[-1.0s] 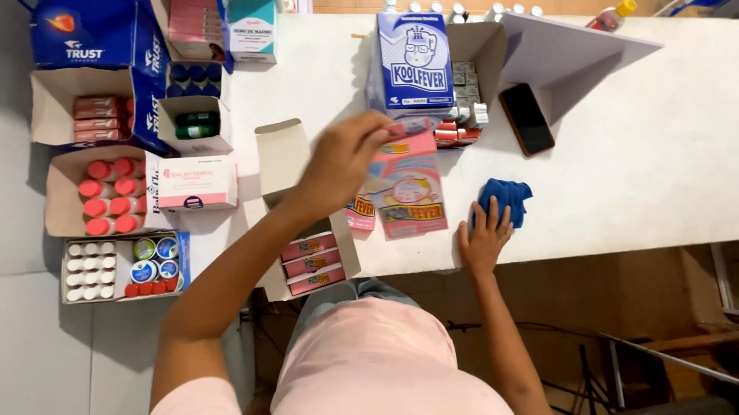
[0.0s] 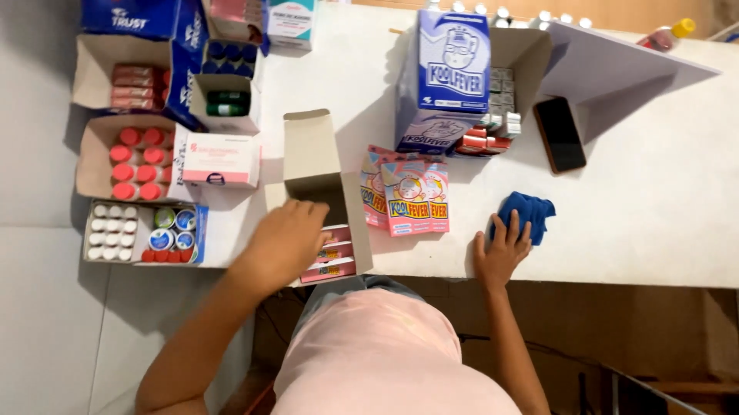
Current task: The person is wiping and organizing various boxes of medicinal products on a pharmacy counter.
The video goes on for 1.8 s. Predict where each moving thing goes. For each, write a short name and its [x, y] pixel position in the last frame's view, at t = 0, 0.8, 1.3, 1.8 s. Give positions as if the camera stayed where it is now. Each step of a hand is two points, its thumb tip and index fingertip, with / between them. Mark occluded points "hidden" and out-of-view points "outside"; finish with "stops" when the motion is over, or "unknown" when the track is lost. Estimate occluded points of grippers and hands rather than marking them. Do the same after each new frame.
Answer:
pink KoolFever packet: [331, 234] [419, 158] [413, 180] [413, 180]
left hand: [328, 233]/[322, 216] [374, 123]/[383, 121] [386, 148]/[386, 111] [315, 245]/[324, 240]

